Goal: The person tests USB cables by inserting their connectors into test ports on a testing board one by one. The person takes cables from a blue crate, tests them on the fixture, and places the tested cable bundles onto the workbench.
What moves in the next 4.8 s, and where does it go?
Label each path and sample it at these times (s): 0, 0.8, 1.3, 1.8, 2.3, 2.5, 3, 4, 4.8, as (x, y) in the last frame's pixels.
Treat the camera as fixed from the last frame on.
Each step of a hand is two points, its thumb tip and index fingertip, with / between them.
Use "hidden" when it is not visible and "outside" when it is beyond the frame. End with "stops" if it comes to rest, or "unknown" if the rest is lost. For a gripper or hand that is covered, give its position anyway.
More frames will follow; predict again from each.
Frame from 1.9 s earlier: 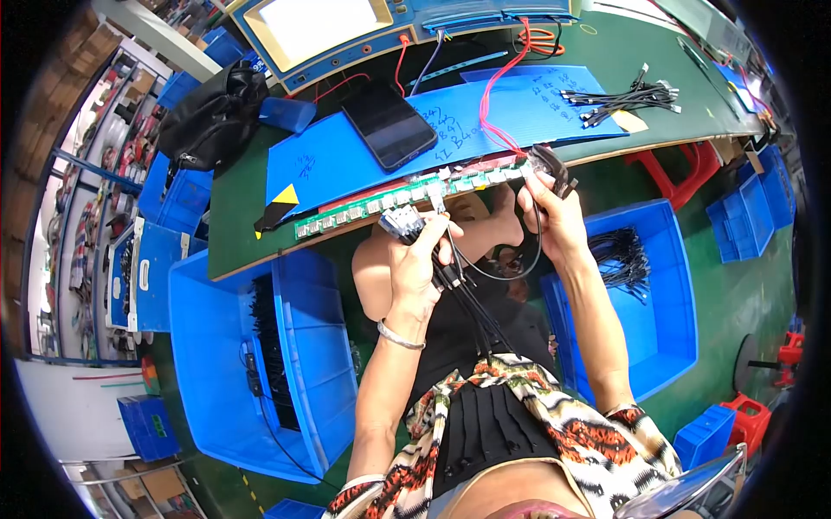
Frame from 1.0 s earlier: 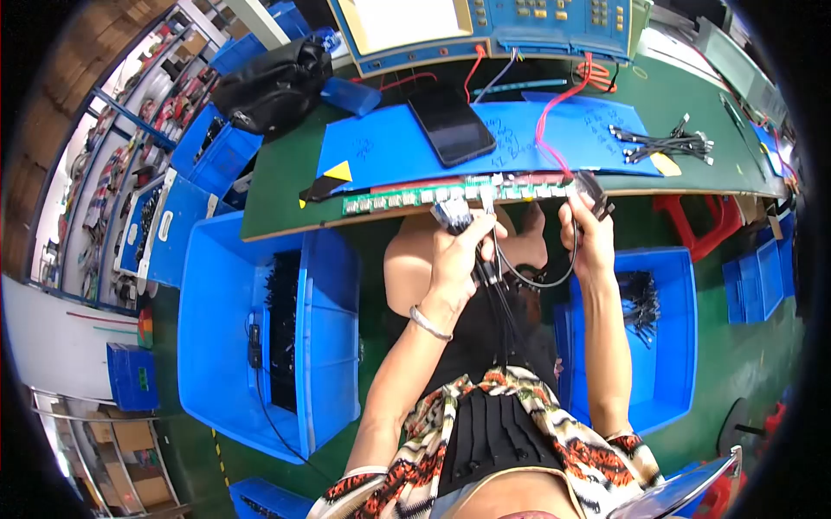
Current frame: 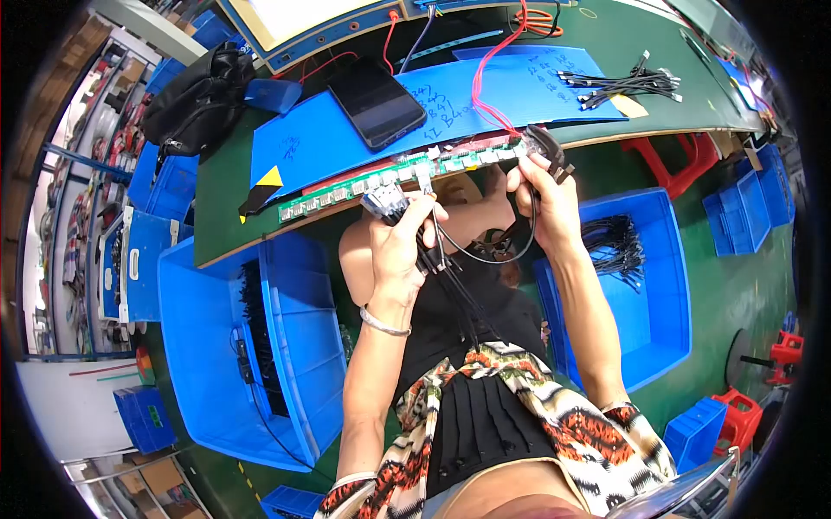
bundle of black USB cables with blue-tipped plugs: (422, 253) (451, 292) (433, 284) (434, 271) (418, 258) (422, 255) (425, 248) stops
small bundle of black USB cables: (560, 176) (501, 236) (531, 208) (513, 266) (589, 298) (619, 266) (578, 197) (559, 181) (556, 179)
black USB cable: hidden hidden (471, 261) (464, 282) (505, 273) (514, 248) (497, 274) (493, 266) (493, 268)
left hand: (428, 200)/(431, 202) (471, 259)/(473, 223) (448, 236)/(455, 229) (444, 216)/(454, 217) (427, 202)/(433, 205) (429, 196)/(435, 197) (428, 188)/(432, 188) stops
right hand: (527, 160)/(519, 179) (463, 248)/(459, 240) (480, 215)/(475, 209) (473, 288)/(474, 273) (568, 300)/(571, 306) (595, 260)/(597, 264) (548, 173)/(546, 192) (522, 166)/(522, 190) (519, 161)/(518, 181)

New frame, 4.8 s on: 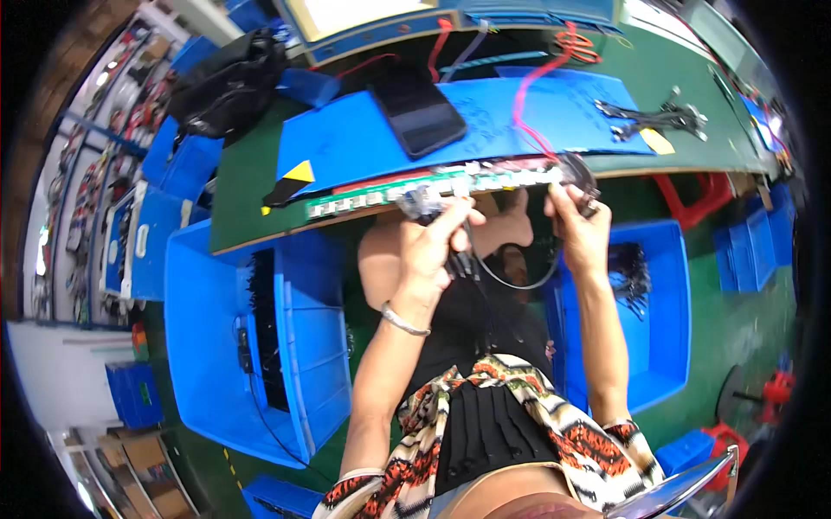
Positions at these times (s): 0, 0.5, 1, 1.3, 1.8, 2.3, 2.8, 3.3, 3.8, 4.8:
bundle of black USB cables with blue-tipped plugs: (457, 259) (458, 260) (457, 260) (458, 260) (458, 261) (460, 272) (478, 297) (458, 291) (453, 280) (453, 278)
small bundle of black USB cables: (587, 208) (583, 213) (580, 212) (586, 205) (592, 195) (585, 212) (547, 242) (573, 223) (547, 296) (624, 246)
black USB cable: hidden hidden hidden hidden hidden hidden hidden (502, 277) (499, 292) (530, 275)
left hand: (465, 204)/(469, 205) (466, 203)/(469, 202) (464, 203)/(469, 200) (464, 202)/(469, 200) (464, 202)/(469, 199) (469, 217)/(473, 217) (506, 264)/(510, 243) (479, 243)/(485, 235) (453, 223)/(466, 220) (464, 222)/(470, 229)
right hand: (554, 187)/(552, 205) (555, 190)/(551, 211) (551, 195)/(545, 204) (557, 188)/(544, 202) (560, 180)/(553, 182) (557, 199)/(560, 212) (511, 246)/(515, 240) (522, 225)/(525, 221) (515, 303)/(520, 304) (614, 212)/(598, 221)

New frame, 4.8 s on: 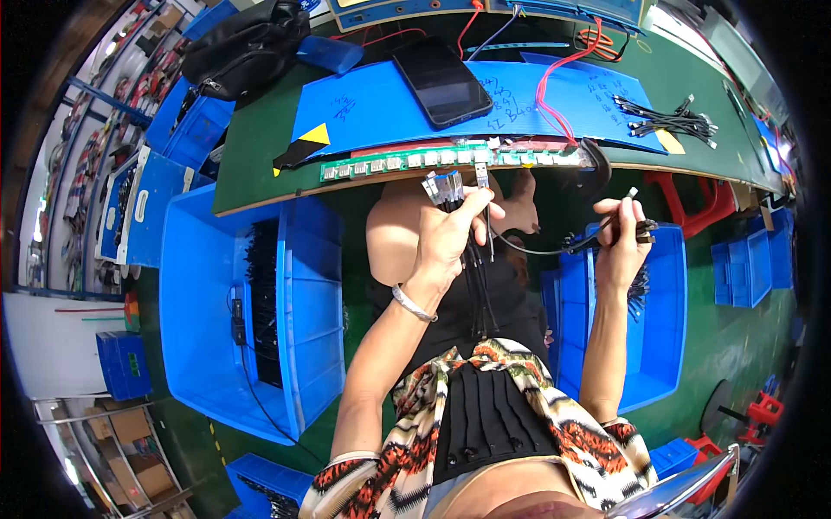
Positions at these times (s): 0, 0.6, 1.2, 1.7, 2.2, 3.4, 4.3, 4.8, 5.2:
bundle of black USB cables with blue-tipped plugs: (469, 249) (473, 249) (470, 236) (473, 238) (470, 237) (486, 275) (489, 273) (476, 250) (474, 237)
small bundle of black USB cables: (636, 234) (599, 217) (597, 210) (604, 198) (608, 187) (582, 225) (640, 256) (618, 218) (594, 201)
black USB cable: (545, 253) (532, 277) (528, 272) (531, 262) (535, 258) hidden hidden hidden hidden
black USB cable: hidden hidden hidden hidden hidden (510, 260) (556, 258) (538, 281) (524, 270)
left hand: (484, 194)/(489, 202) (489, 193)/(490, 201) (487, 181)/(491, 189) (487, 183)/(491, 186) (489, 184)/(490, 188) (514, 232)/(522, 224) (498, 220)/(509, 214) (485, 186)/(496, 194) (485, 175)/(495, 182)
right hand: (629, 200)/(613, 207) (568, 195)/(566, 217) (566, 189)/(560, 211) (578, 178)/(574, 196) (578, 169)/(579, 186) (535, 221)/(536, 216) (638, 226)/(621, 223) (593, 197)/(585, 215) (567, 184)/(562, 200)

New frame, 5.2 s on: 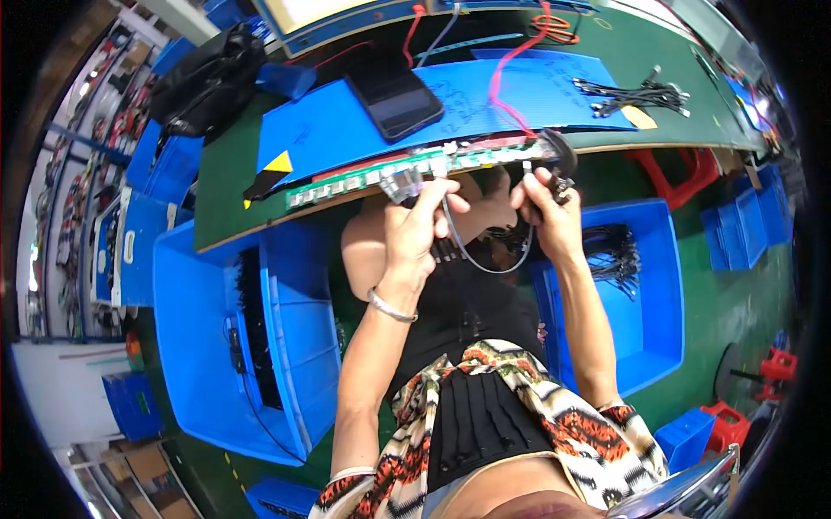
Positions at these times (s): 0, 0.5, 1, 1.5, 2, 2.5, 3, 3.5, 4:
bundle of black USB cables with blue-tipped plugs: (439, 247) (442, 246) (440, 240) (450, 266) (553, 303) (551, 314) (526, 311) (470, 285) (450, 272)
small bundle of black USB cables: (560, 192) (570, 185) (572, 175) (554, 199) (633, 294) (626, 298) (604, 288) (553, 286) (531, 295)
black USB cable: hidden hidden hidden hidden hidden hidden hidden (509, 283) (487, 284)
left hand: (442, 183)/(454, 188) (440, 184)/(454, 188) (445, 182)/(455, 189) (454, 202)/(462, 209) (585, 294)/(585, 283) (583, 301)/(574, 301) (560, 296)/(566, 292) (494, 225)/(505, 225) (462, 209)/(473, 207)
right hand: (529, 178)/(525, 196) (540, 170)/(546, 184) (540, 160)/(537, 170) (541, 191)/(538, 212) (617, 300)/(617, 294) (604, 304)/(606, 305) (572, 285)/(573, 285) (506, 288)/(506, 291) (494, 301)/(500, 310)

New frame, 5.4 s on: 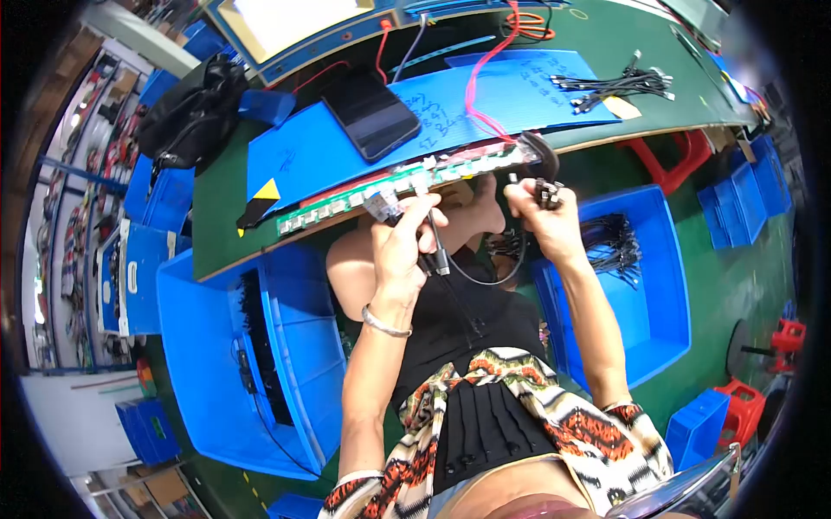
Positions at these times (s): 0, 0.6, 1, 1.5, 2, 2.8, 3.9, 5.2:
bundle of black USB cables with blue-tipped plugs: (422, 259) (417, 255) (421, 252) (425, 257) (425, 250) (421, 256) (431, 260) (559, 291)
small bundle of black USB cables: (547, 197) (543, 202) (542, 199) (547, 193) (542, 194) (556, 186) (539, 171) (634, 390)
black USB cable: (487, 283) (481, 283) (482, 285) (492, 280) (491, 282) (491, 274) (498, 264) hidden
left hand: (428, 200)/(436, 202) (426, 201)/(435, 201) (425, 201)/(436, 202) (425, 200)/(435, 201) (423, 198)/(433, 200) (423, 199)/(433, 198) (415, 195)/(432, 197) (586, 308)/(577, 288)
right hand: (512, 190)/(520, 208) (519, 186)/(513, 199) (516, 186)/(509, 212) (529, 179)/(515, 201) (523, 180)/(518, 208) (519, 172)/(521, 191) (526, 162)/(522, 189) (634, 367)/(630, 378)

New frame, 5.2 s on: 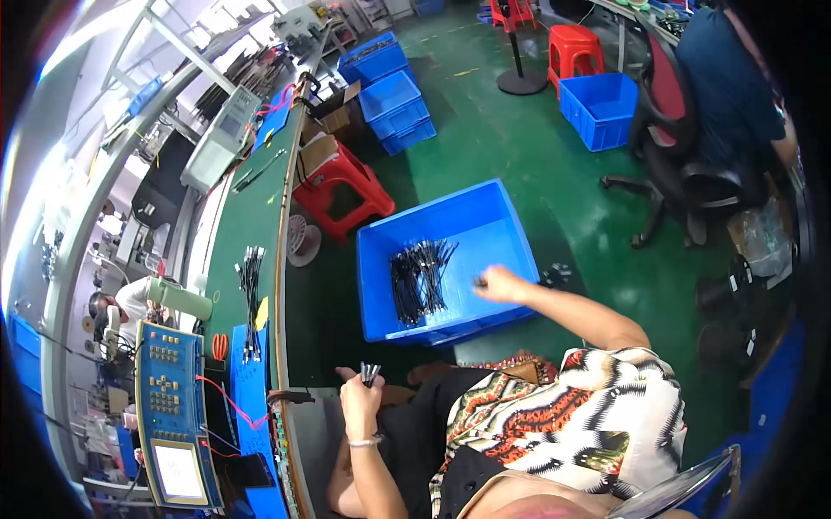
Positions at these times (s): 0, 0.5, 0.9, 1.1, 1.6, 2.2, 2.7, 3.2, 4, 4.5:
bundle of black USB cables with blue-tipped plugs: (362, 400) (352, 454) (348, 456) (347, 456) (352, 441) (356, 438) (386, 417) (381, 412) (373, 415) (371, 428)
small bundle of black USB cables: (500, 280) (476, 367) (461, 368) (463, 369) (469, 367) (440, 356) (380, 379) (378, 366) (590, 82) (394, 181)
left hand: (379, 377)/(368, 381) (361, 439)/(356, 440) (359, 444)/(353, 441) (357, 442)/(352, 440) (359, 429)/(353, 427) (366, 426)/(355, 430) (410, 401)/(408, 414) (397, 395)/(400, 401) (391, 399)/(396, 400) (389, 410)/(392, 409)
right hand: (473, 290)/(488, 288) (481, 377)/(483, 370) (456, 380)/(456, 378) (471, 373)/(470, 371) (476, 371)/(477, 368) (440, 366)/(448, 362) (366, 391)/(372, 384) (360, 376)/(369, 376) (572, 74)/(583, 79) (370, 195)/(369, 187)

